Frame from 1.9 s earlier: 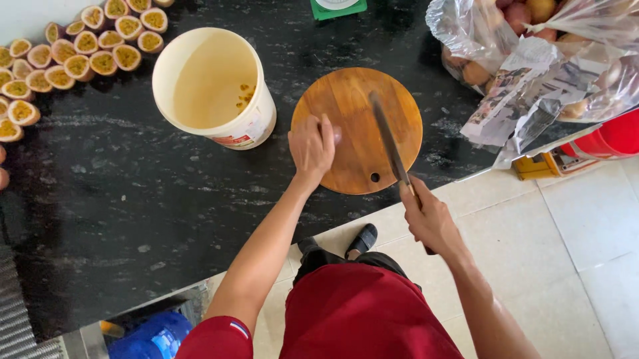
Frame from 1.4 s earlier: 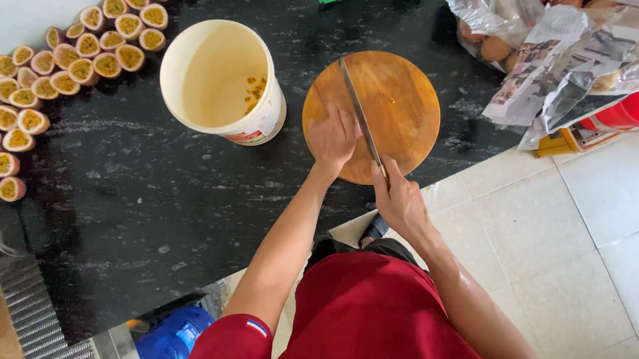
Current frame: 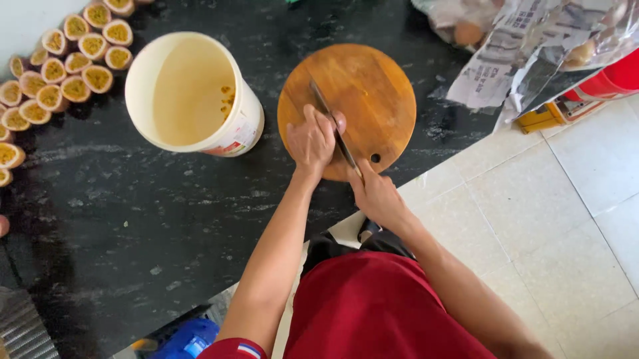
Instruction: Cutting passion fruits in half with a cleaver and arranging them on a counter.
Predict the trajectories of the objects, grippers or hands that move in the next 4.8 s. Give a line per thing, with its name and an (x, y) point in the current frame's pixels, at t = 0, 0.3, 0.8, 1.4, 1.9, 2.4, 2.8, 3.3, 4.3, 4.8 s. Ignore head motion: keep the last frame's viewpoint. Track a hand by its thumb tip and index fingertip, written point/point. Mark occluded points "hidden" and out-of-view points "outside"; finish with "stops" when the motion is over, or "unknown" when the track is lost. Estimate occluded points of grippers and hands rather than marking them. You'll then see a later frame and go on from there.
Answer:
cleaver with wooden handle: (344, 150) (353, 159) (376, 137) (375, 111) (380, 115) (386, 120) (390, 124) (385, 138) (396, 122) (390, 120)
passion fruit half: hidden (309, 126) (297, 147) (48, 253) outside stops
passion fruit half: hidden (347, 120) (347, 120) (347, 120) (347, 120) (347, 120) (347, 120) (341, 124) (64, 275) (22, 264)
left hand: (322, 111)/(317, 114) (291, 115)/(289, 120) (313, 155)/(290, 133) (87, 232)/(57, 239) (29, 227)/(5, 248) (36, 232)/(18, 259) (206, 187)/(201, 188) (356, 133)/(325, 102) (76, 259)/(36, 281) (40, 249)/outside
right hand: (353, 172)/(359, 168) (362, 186)/(364, 168) (383, 163)/(382, 160) (394, 140)/(394, 142) unknown

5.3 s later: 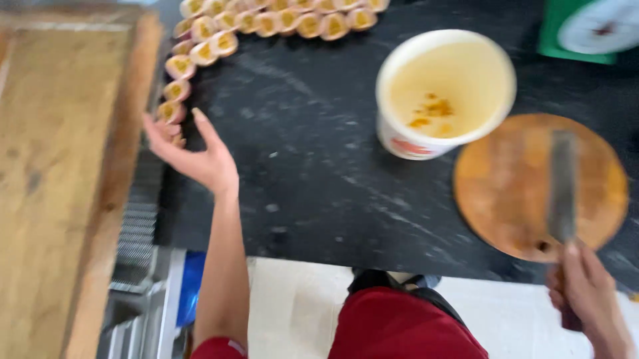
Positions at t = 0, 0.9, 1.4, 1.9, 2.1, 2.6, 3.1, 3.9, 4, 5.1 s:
cleaver with wooden handle: (563, 214) outside (591, 243) (557, 237) (548, 228) (545, 212) (539, 216) (516, 210) (516, 237) (588, 206)
whole yellow passion fruit: hidden hidden outside (514, 189) (510, 195) (518, 200) (515, 198) hidden hidden hidden
yellow passion fruit half: hidden hidden hidden hidden hidden hidden hidden (501, 187) (500, 186) (292, 169)
left hand: (204, 116)/(151, 118) outside outside (519, 162)/(507, 179) (514, 176)/(502, 183) (515, 183)/(506, 187) (513, 180)/(503, 186) (507, 176)/(497, 180) (503, 171)/(493, 174) (309, 175)/(284, 160)
right hand: (572, 250)/(560, 259) outside/(632, 258) (601, 275)/(584, 264) (558, 270)/(552, 257) (549, 267)/(550, 251) (545, 257)/(546, 240) (538, 264)/(537, 252) (517, 243)/(517, 241) (523, 269)/(523, 252) (589, 244)/(577, 255)

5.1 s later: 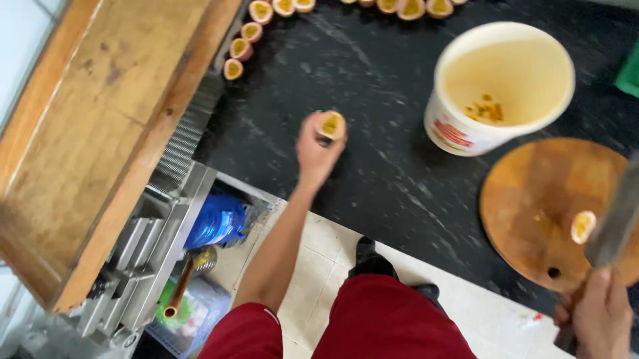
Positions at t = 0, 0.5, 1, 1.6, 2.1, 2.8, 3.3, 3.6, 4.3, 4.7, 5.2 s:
cleaver with wooden handle: (609, 234) hidden hidden (605, 265) (547, 267) (628, 272) (617, 262) (611, 256) (598, 243) (638, 293) (619, 288)
yellow passion fruit half: (330, 126) (231, 89) (240, 91) stops
yellow passion fruit half: (583, 226) (583, 226) (583, 226) (577, 211) (515, 167) (253, 140) (231, 115) (229, 115) hidden hidden hidden
left hand: (344, 136)/(326, 116) (245, 90)/(219, 88) (258, 100)/(231, 101) (571, 231)/(591, 186) (512, 184)/(501, 134) (262, 139)/(237, 126) (246, 118)/(212, 102) (250, 119)/(203, 102) outside outside outside

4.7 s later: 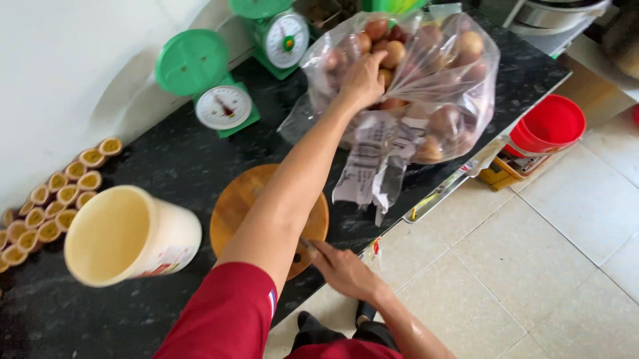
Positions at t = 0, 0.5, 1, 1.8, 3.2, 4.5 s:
cleaver with wooden handle: (308, 245) (298, 256) (268, 257) (243, 258) (257, 281) (244, 270)
whole reddish passion fruit: (392, 54) (368, 46) (200, 239) (225, 258) (227, 251) hidden
left hand: (383, 77)/(383, 52) (374, 58)/(364, 37) (187, 217)/(213, 224) (234, 236)/(236, 240) (230, 235)/(231, 242) (226, 262)/(204, 238)
right hand: (313, 253)/(309, 241) (306, 265)/(304, 253) (283, 279)/(287, 267) (255, 285)/(261, 268) (264, 303)/(269, 289) (258, 286)/(267, 302)

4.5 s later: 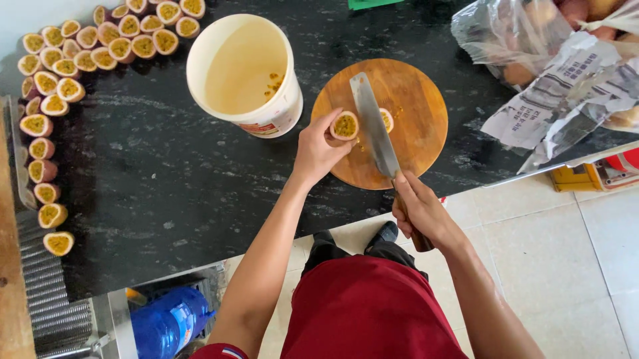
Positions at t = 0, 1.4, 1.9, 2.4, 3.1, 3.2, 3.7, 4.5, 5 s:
cleaver with wooden handle: (384, 155) (413, 116) (446, 127) (466, 133) (470, 125) (466, 127) (464, 123) (431, 126) (401, 126)
passion fruit half: (343, 126) (216, 186) (62, 259) (60, 262) (66, 259) stops
passion fruit half: (383, 121) (383, 121) (383, 121) (383, 121) (383, 121) (383, 121) (383, 121) (379, 101) (304, 117)
left hand: (354, 142)/(340, 108) (237, 188)/(216, 173) (85, 247)/(57, 259) (95, 248)/(52, 265) (90, 251)/(62, 260) (88, 249)/(60, 257) (88, 247)/(51, 262) (383, 122)/(380, 82) (319, 126)/(302, 104)
right hand: (400, 175)/(394, 195) (436, 138)/(435, 155) unknown

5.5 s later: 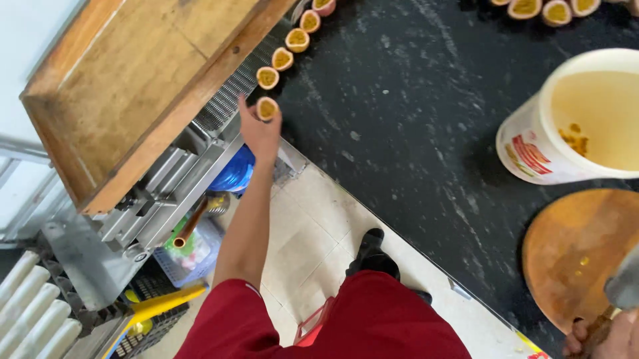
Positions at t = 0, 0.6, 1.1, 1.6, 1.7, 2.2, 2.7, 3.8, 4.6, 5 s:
cleaver with wooden handle: (621, 289) (621, 289) outside outside outside outside (632, 330) outside stops
passion fruit half: (266, 109) (258, 94) (277, 98) (277, 98) (277, 98) (277, 98) (277, 98) hidden hidden hidden
whole dark red passion fruit: hidden hidden hidden hidden hidden outside outside outside outside (519, 195)
left hand: (278, 109)/(242, 93) (273, 102)/(232, 79) (452, 142)/(430, 106) outside outside outside outside outside outside (539, 209)/(515, 180)
right hand: (632, 312)/(587, 311) (633, 311)/(596, 302) outside outside outside outside (610, 355)/(585, 340) outside outside outside

